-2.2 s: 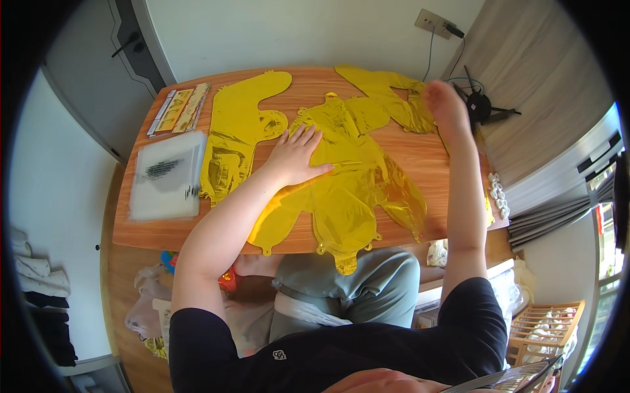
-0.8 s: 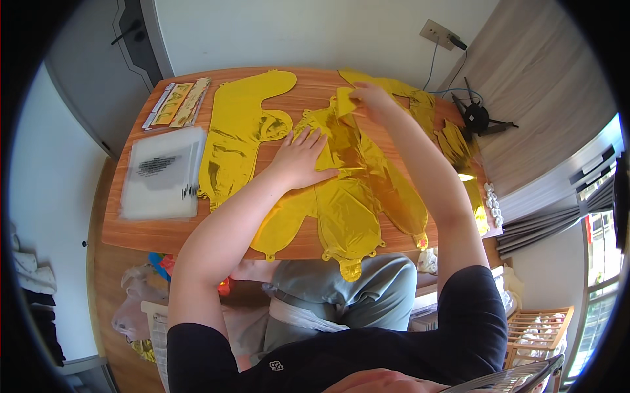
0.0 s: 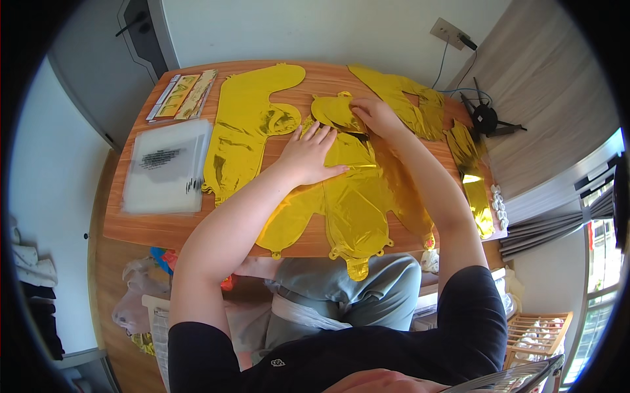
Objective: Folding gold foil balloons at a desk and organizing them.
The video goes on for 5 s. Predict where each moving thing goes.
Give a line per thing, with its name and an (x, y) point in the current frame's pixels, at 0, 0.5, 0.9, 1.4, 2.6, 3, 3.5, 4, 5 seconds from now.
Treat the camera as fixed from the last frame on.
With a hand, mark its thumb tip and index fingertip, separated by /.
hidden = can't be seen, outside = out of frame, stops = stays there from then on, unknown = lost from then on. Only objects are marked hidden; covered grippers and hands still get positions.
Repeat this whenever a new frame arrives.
right hand: (355, 109)/(352, 103) (347, 111)/(349, 97) (351, 105)/(351, 97) (345, 113)/(347, 103) (356, 103)/(352, 99) (350, 104)/(349, 99) (348, 106)/(349, 99) (348, 110)/(350, 99) (338, 114)/(351, 92)

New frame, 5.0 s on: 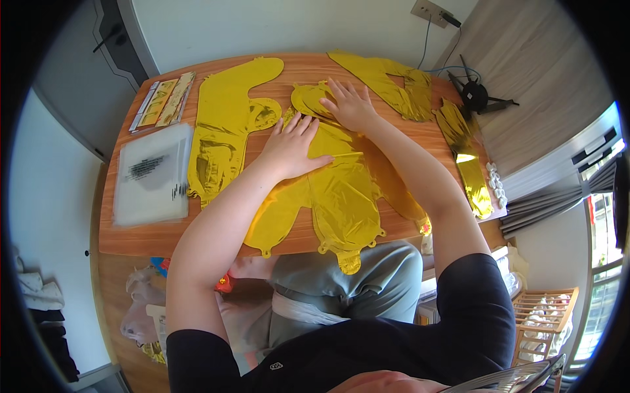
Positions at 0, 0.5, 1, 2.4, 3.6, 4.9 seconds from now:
gold crown-shaped foil balloon: (341, 165) (352, 162) (343, 163) (336, 166) (331, 169) (325, 165)
right hand: (321, 102)/(333, 79) (365, 86)/(377, 77) (411, 192)/(422, 184) (358, 149)/(358, 133) (345, 151)/(348, 136) (336, 151)/(342, 140)

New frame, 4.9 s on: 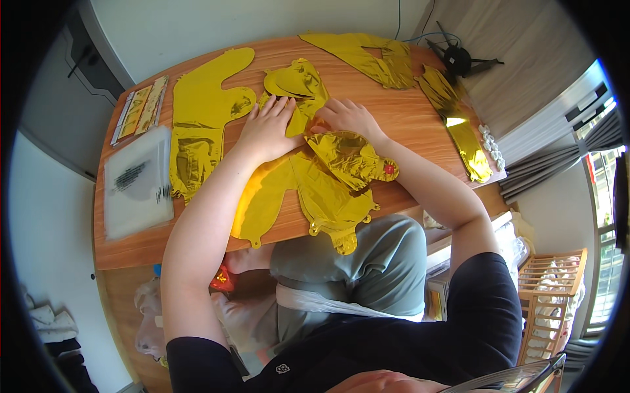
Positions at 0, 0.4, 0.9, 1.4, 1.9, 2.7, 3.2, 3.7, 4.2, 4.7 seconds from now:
gold crown-shaped foil balloon: (309, 145) (305, 143) (292, 140) (292, 138) (289, 138) (288, 140) (286, 145) (283, 144) (284, 147) (308, 133)
left hand: (303, 138)/(289, 99) (299, 116)/(285, 92) (299, 90)/(301, 83) (305, 90)/(308, 81) (320, 88)/(308, 78) (320, 104)/(314, 86) (324, 106)/(314, 88) (324, 105)/(313, 86) (313, 92)/(312, 75) (321, 183)/(331, 148)
right hand: (317, 129)/(323, 118) (319, 133)/(322, 120) (314, 131)/(318, 121) (311, 132)/(316, 122) (308, 134)/(312, 124) (308, 132)/(313, 121) (312, 138)/(314, 130) (311, 155)/(304, 117) (309, 159)/(303, 119) unknown

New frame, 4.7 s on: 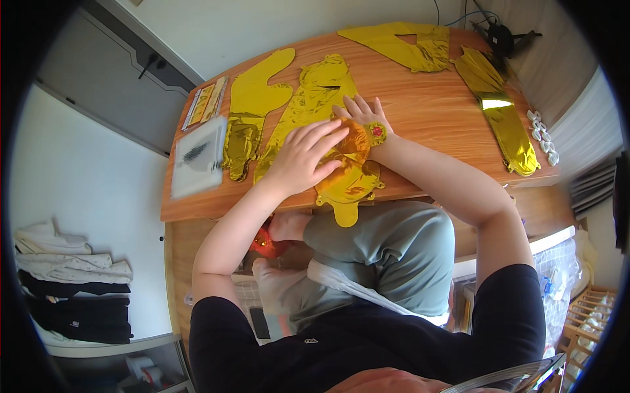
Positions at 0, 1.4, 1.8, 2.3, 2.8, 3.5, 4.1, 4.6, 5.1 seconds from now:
gold crown-shaped foil balloon: (321, 118) (321, 128) (319, 128) (318, 129) (318, 129) (317, 128) (318, 129) (320, 133) (317, 136)
left hand: (337, 163)/(342, 130) (332, 167)/(325, 157) (331, 173)/(322, 148) (327, 178)/(318, 147) (326, 179)/(320, 140) (324, 200)/(322, 133) (322, 206)/(320, 135) (285, 181)/(286, 171) (328, 195)/(325, 171)

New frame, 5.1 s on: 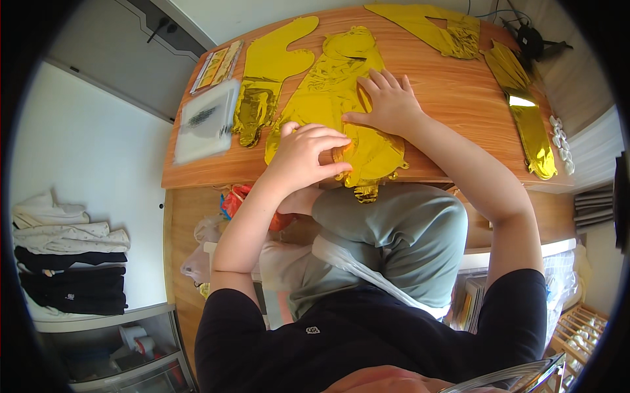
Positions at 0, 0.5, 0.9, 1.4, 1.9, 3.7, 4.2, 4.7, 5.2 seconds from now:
gold crown-shaped foil balloon: (341, 105) (341, 106) (339, 105) (339, 104) (339, 104) (362, 102) (367, 104) (364, 104) (363, 97)
left hand: (346, 168)/(345, 143) (345, 178)/(346, 144) (346, 182)/(347, 145) (347, 189)/(345, 125) (285, 152)/(271, 137) (346, 108)/(350, 88) (345, 107)/(348, 86) (349, 122)/(351, 88) (340, 118)/(353, 88)

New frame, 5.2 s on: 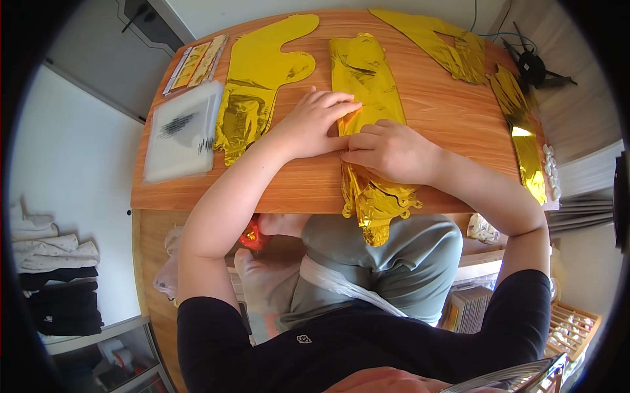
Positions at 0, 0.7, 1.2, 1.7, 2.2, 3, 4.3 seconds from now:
left hand: (340, 137)/(358, 105) (337, 133)/(351, 101) (335, 132)/(348, 101) (339, 122)/(348, 92) (335, 44)/(320, 47) (333, 103)/(335, 74) (349, 133)/(365, 99)
right hand: (367, 167)/(350, 158) (363, 171)/(344, 157) (366, 176)/(339, 161) (357, 172)/(342, 163) (355, 174)/(343, 166) (352, 176)/(341, 167) (353, 181)/(345, 169)

